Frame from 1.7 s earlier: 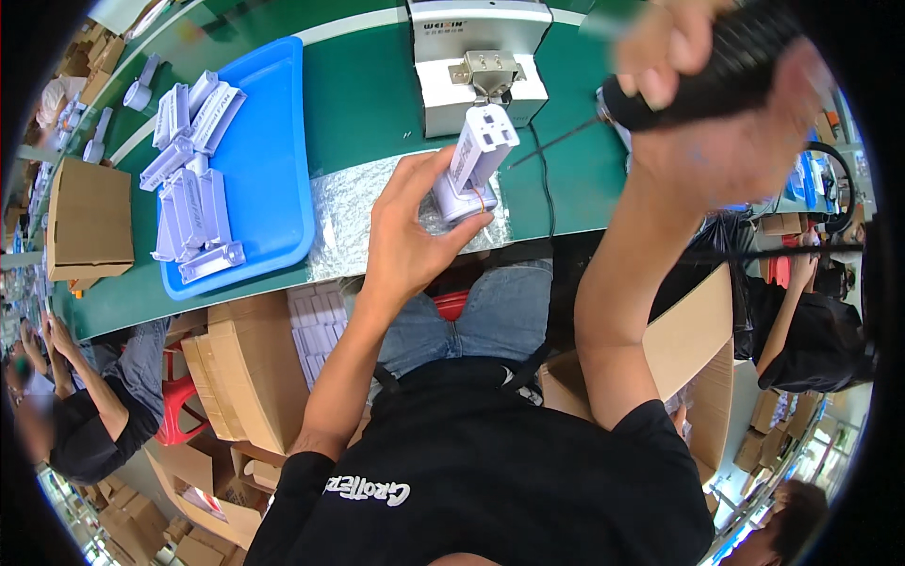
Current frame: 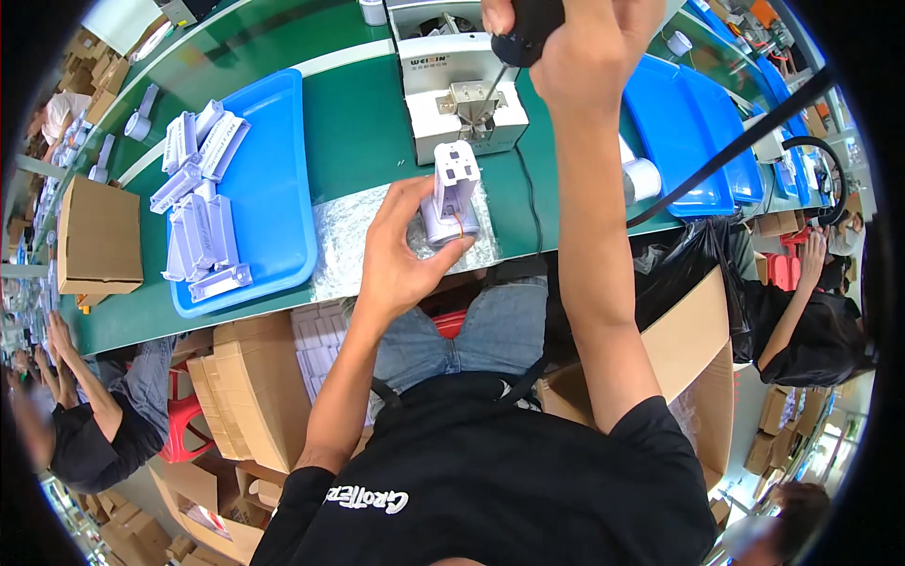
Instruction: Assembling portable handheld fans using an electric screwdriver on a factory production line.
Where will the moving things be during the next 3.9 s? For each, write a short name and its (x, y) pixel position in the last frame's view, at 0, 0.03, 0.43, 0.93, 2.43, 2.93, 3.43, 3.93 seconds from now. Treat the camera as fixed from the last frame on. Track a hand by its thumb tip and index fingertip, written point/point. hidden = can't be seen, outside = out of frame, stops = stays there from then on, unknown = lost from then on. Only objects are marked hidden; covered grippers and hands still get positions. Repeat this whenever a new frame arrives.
black electric screwdriver: (529, 25) (537, 28) (705, 112) (632, 83) (526, 25) (699, 96) (642, 67) (620, 49)

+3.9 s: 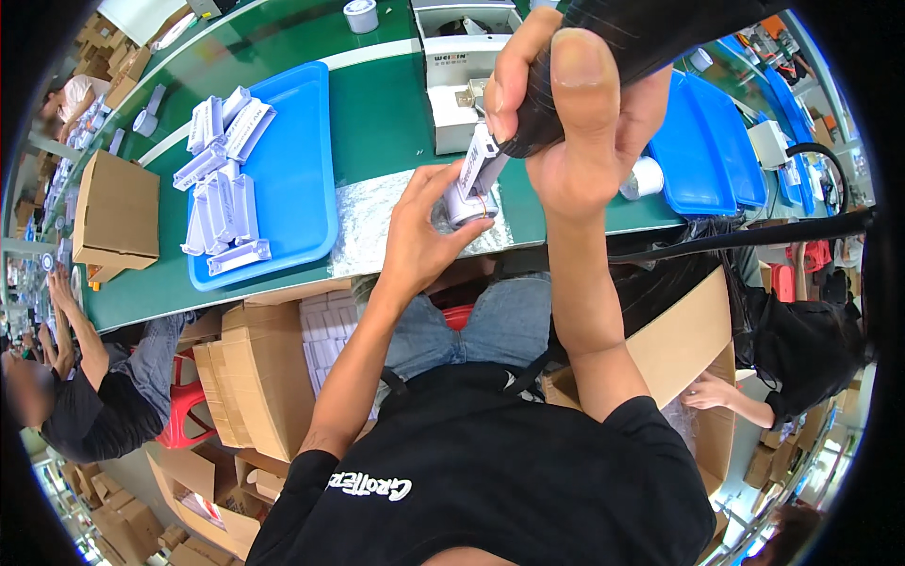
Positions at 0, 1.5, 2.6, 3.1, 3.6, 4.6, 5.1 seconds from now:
black electric screwdriver: (615, 50) (679, 86) (582, 12) stops
white handheld fan assembly: (475, 177) (279, 35) (286, 30) (286, 30) (286, 30) hidden hidden
round white fan head: (361, 16) (361, 16) (405, 240) (437, 355) (452, 353) (450, 350) (446, 357)
white Speed FAN handle shell: (222, 209) (222, 209) (222, 209) (222, 209) (222, 209) (305, 132) (340, 63)
white plastic handle shell: (245, 207) (245, 207) (245, 207) (245, 207) (257, 179) (257, 192) (257, 192)
left hand: (485, 225)/(465, 164) (285, 49)/(268, 37) (414, 287)/(428, 252) (448, 385)/(465, 366) (454, 387)/(477, 372) stops
right hand: (559, 38)/outside (572, 185)/(571, 182) (566, 189)/(565, 173) (278, 206)/(248, 196) (295, 186)/(276, 177) (321, 155)/(325, 95) (367, 61)/(350, 73)

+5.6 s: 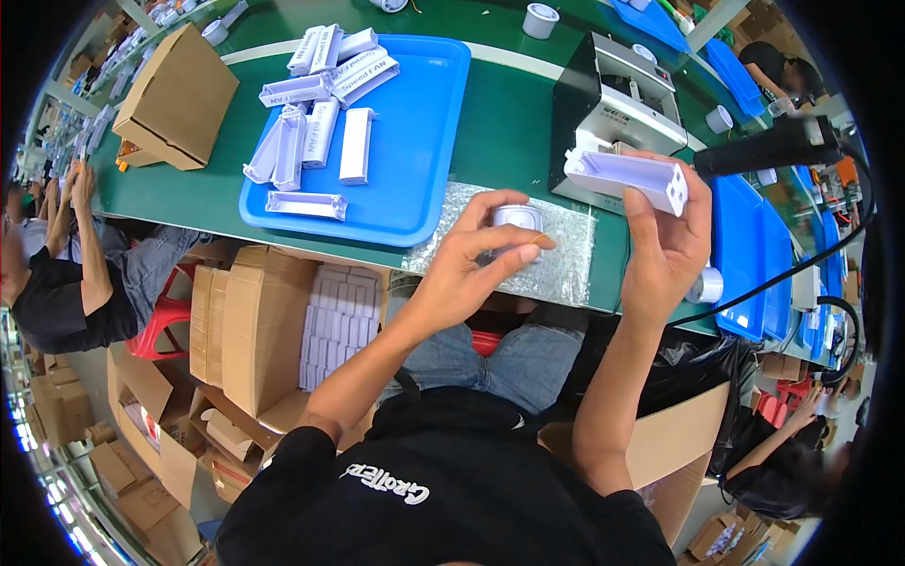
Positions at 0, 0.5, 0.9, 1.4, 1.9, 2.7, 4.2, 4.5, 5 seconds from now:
black electric screwdriver: (766, 149) (766, 149) (766, 149) (766, 149) (766, 149) (766, 149) (798, 167) (819, 234) (781, 190)
round white fan head: (515, 226) (523, 234) (513, 243) (518, 232) (517, 239) (527, 264) (535, 251) (552, 240) (554, 240)
white Speed FAN handle shell: (625, 175) (618, 218) (565, 220) (564, 213) (562, 235) (578, 268) (545, 220) (569, 210) (568, 206)
left hand: (532, 258)/(545, 246) (542, 238)/(548, 235) (545, 257)/(548, 214) (538, 262)/(537, 192) (535, 271)/(537, 197) (545, 295)/(562, 236) (541, 277)/(546, 218) (558, 268)/(561, 212) (560, 266)/(561, 210)
right hand: (621, 191)/(661, 156) (605, 236)/(652, 179) (560, 249)/(582, 184) (558, 236)/(567, 180) (565, 259)/(557, 202) (622, 243)/(601, 247) (788, 174)/(770, 134) (813, 200)/(785, 146) (818, 105)/(787, 79)

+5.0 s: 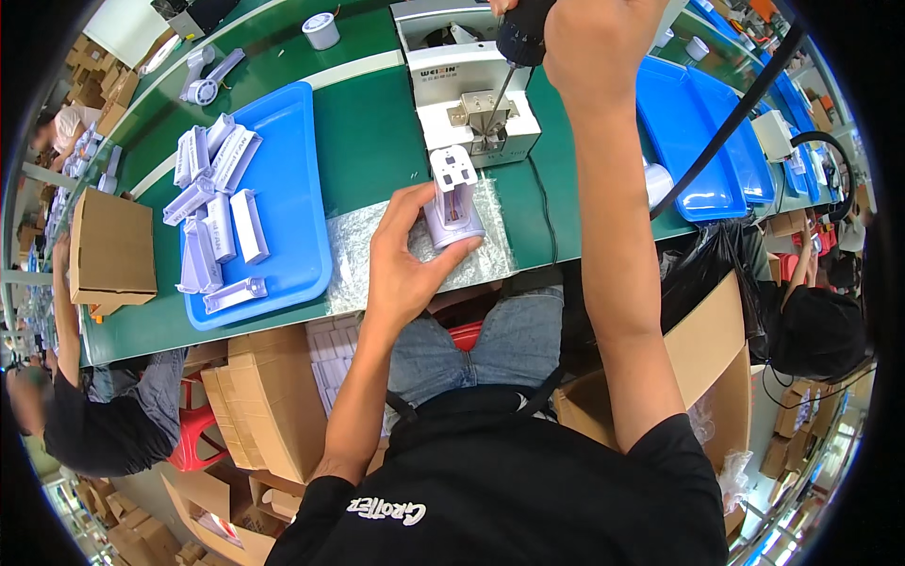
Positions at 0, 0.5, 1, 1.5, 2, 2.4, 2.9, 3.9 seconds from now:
black electric screwdriver: (526, 28) (556, 88) (481, 232) (457, 202) (526, 50) (487, 81) (476, 213) (462, 187)
white Speed FAN handle shell: (452, 184) (455, 177) (466, 175) (475, 175) (439, 176) (446, 178) (465, 172) (465, 178)
right hand: outside outside (708, 1)/outside outside unknown

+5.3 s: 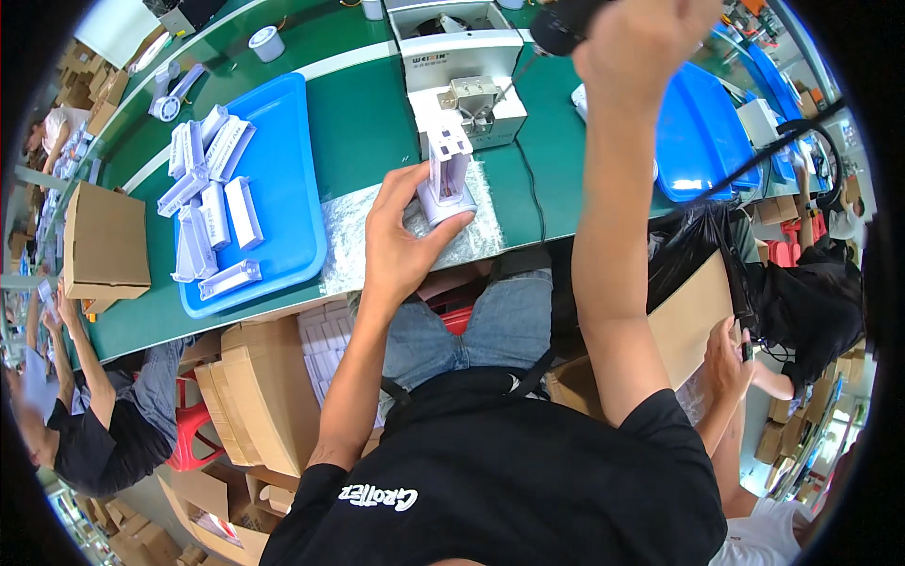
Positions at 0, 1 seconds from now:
black electric screwdriver: (566, 23) (515, 81)

